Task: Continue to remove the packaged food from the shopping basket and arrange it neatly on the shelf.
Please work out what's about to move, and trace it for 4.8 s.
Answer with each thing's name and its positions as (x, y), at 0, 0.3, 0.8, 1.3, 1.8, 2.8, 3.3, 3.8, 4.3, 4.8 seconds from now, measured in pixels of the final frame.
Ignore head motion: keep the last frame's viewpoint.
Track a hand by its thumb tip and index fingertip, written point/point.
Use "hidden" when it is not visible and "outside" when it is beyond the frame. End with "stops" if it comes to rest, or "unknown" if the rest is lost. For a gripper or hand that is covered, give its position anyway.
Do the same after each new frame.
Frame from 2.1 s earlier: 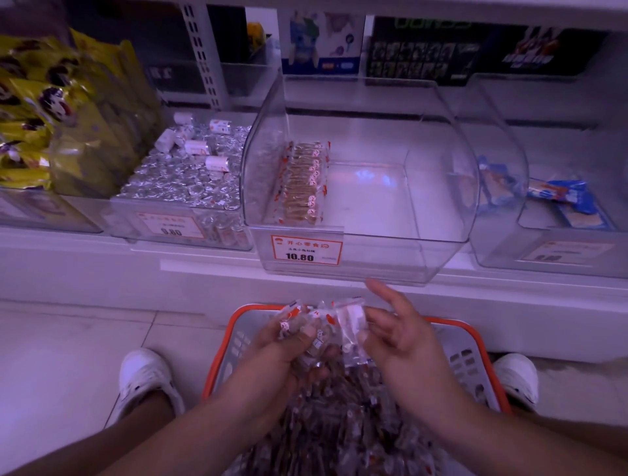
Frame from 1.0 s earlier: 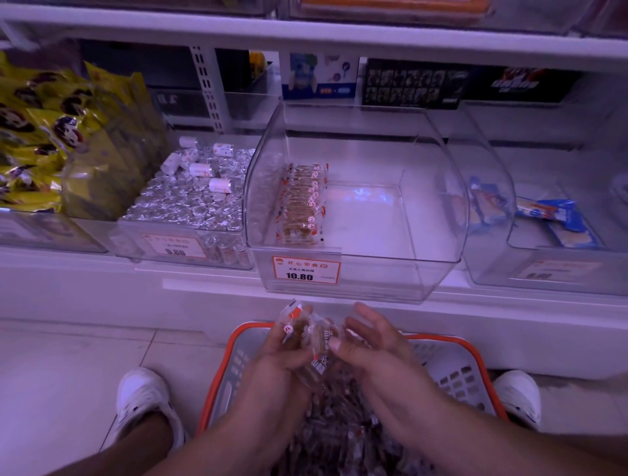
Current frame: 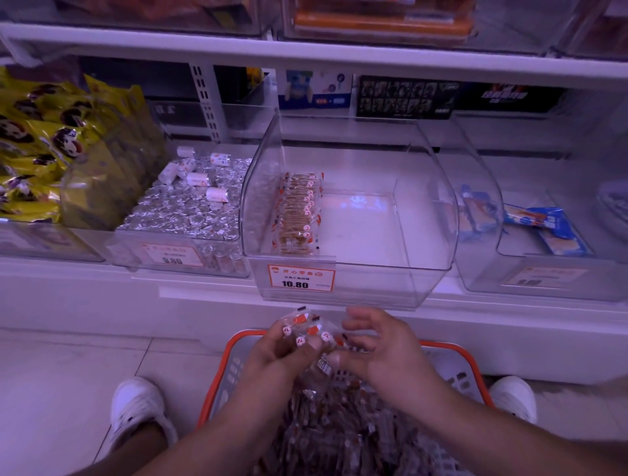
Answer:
bunch of clear-wrapped brown snacks: (314, 339) (318, 339) (307, 335) (309, 315) (362, 205) (297, 242) (286, 244) (284, 241) (281, 246) (280, 247)
left hand: (323, 342)/(322, 322) (338, 353)/(326, 320) (319, 335)/(317, 320) (311, 311)/(321, 300) (277, 198)/(298, 186) (302, 209)/(309, 197) (243, 172)/(253, 167) (238, 246)/(244, 206) stops
right hand: (330, 362)/(342, 314) (337, 332)/(315, 334) (304, 363)/(280, 342) (302, 329)/(308, 292) (350, 191)/(340, 194) (299, 256)/(301, 236) (310, 243)/(287, 205) (291, 247)/(275, 210) (292, 252)/(275, 211) (286, 260)/(279, 213)

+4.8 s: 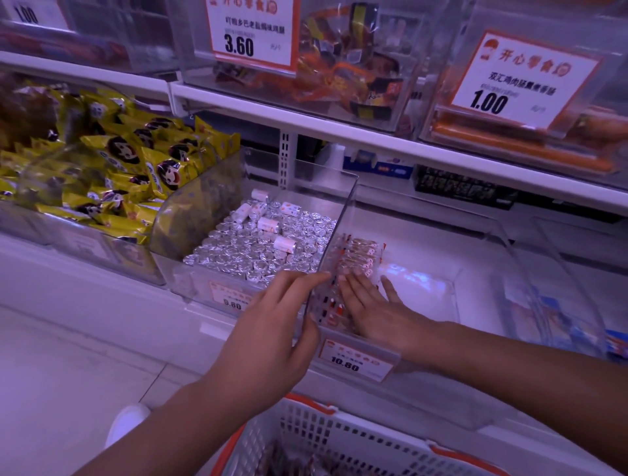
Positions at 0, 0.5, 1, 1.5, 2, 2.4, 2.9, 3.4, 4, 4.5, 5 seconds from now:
bunch of clear-wrapped brown snacks: (337, 312) (333, 312) (347, 314) (360, 320) (357, 320) (354, 323) (349, 316) (347, 317) (352, 319) (384, 314) (407, 336)
left hand: (312, 317)/(331, 276) (312, 319)/(333, 275) (312, 319)/(331, 276) (315, 319)/(334, 277) (314, 318)/(333, 278) (318, 320)/(334, 279) (317, 320)/(334, 279) (317, 319)/(335, 286) (339, 300)/(339, 294) (361, 253)/(377, 252) (375, 325)/(387, 318)
right hand: (340, 327)/(341, 276) (341, 321)/(333, 280) (353, 324)/(335, 296) (394, 337)/(374, 305) (367, 354)/(363, 335) (379, 377)/(373, 357) (360, 367)/(353, 344) (345, 348)/(327, 303) (356, 325)/(354, 305) (390, 339)/(386, 319) (415, 357)/(407, 325)

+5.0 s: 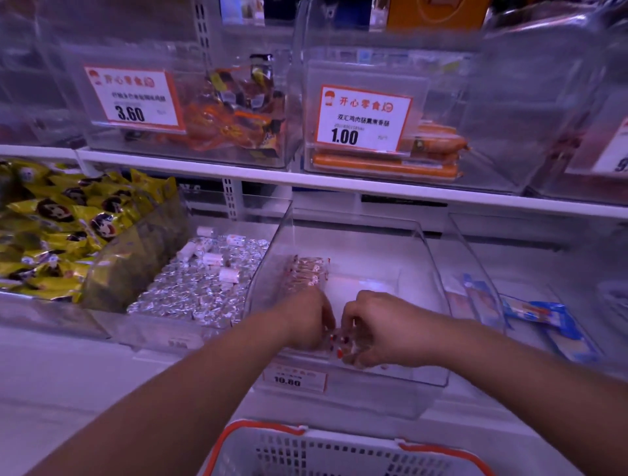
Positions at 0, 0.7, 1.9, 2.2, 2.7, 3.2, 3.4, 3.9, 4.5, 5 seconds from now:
bunch of clear-wrapped brown snacks: (341, 343) (340, 359) (293, 326) stops
left hand: (319, 339)/(332, 329) (295, 361)/(299, 324) (283, 287)/(288, 285) (262, 327)/(266, 285) (259, 328)/(266, 283) (258, 327)/(264, 282) (259, 327)/(265, 283) (259, 328)/(265, 283) (258, 329)/(266, 286) (253, 379)/(269, 352)
right hand: (351, 362)/(343, 333) (357, 398)/(355, 355) (284, 346)/(294, 303) (306, 336)/(295, 294) (290, 346)/(283, 295) (277, 354)/(280, 290) (285, 350)/(279, 290) (292, 349)/(283, 295) (284, 355)/(277, 295) (362, 414)/(344, 423)

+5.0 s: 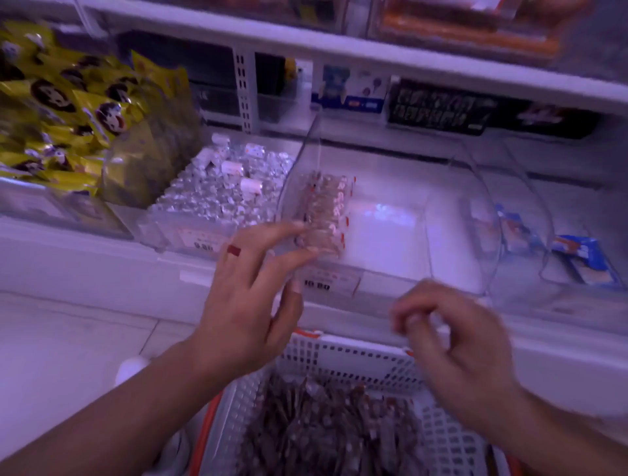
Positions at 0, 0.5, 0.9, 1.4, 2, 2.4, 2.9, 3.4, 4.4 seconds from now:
bunch of clear-wrapped brown snacks: hidden hidden (337, 418) (357, 376) (372, 382) (357, 365) (362, 346) (392, 243) (375, 277)
left hand: (293, 273)/(310, 248) (299, 419)/(298, 389) (331, 425)/(336, 413) (363, 399)/(352, 347) (370, 371)/(368, 365) (354, 348)/(364, 344) (389, 356)/(353, 312) (423, 262)/(398, 192) (315, 265)/(317, 262)
right hand: (405, 310)/(389, 316) (361, 438)/(386, 406) (342, 429)/(347, 394) (346, 372)/(343, 372) (370, 362)/(351, 355) (376, 350)/(375, 329) (373, 345)/(342, 333) (399, 257)/(371, 228) (379, 289)/(376, 280)

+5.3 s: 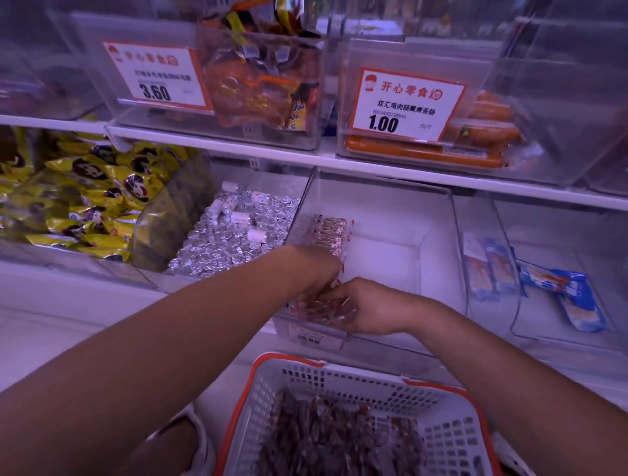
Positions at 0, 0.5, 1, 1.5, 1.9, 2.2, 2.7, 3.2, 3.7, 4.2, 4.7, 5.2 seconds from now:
bunch of clear-wrapped brown snacks: (329, 307) (315, 307) (316, 300) (309, 301) (313, 295) stops
bunch of clear-wrapped brown snacks: hidden hidden hidden hidden hidden hidden hidden hidden (293, 417) (303, 415) (344, 435) (382, 411)
left hand: (301, 297)/(310, 294) (306, 303)/(306, 296) (309, 261)/(320, 257) (285, 315)/(276, 263) (287, 324)/(274, 267) (288, 322)/(276, 266) (289, 437)/(301, 417) (276, 423)/(287, 401) (282, 434)/(289, 421) (282, 427)/(288, 415) (360, 417)/(348, 394) (357, 412)/(350, 373)
right hand: (331, 324)/(317, 312) (343, 329)/(339, 323) (344, 310)/(337, 311) (320, 285)/(314, 292) (329, 241)/(326, 250) (335, 247)/(331, 254) (351, 445)/(357, 428) (304, 404)/(323, 403) (282, 436)/(304, 405) (309, 430)/(311, 423) (331, 465)/(328, 417) (379, 417)/(393, 357)

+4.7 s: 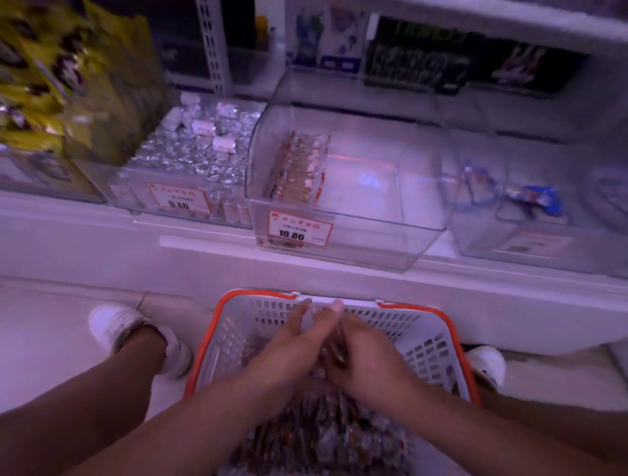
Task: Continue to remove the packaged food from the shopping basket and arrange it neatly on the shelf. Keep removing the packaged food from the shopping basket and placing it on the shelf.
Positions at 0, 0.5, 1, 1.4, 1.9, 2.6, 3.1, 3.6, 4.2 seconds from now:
bunch of clear-wrapped brown snacks: (327, 334) (360, 302) (346, 304) (337, 298) (337, 273) (347, 162) stops
left hand: (345, 305)/(330, 300) (341, 304)/(332, 270) (371, 290)/(361, 270) (349, 260)/(346, 246) (379, 277)/(333, 188) (259, 166)/(252, 120) stops
right hand: (314, 362)/(309, 321) (367, 294)/(378, 248) (358, 283)/(334, 274) (344, 262)/(309, 266) (341, 247)/(304, 240) (349, 161)/(354, 144) (340, 165)/(352, 148) (356, 165)/(356, 145) (338, 162)/(356, 149)

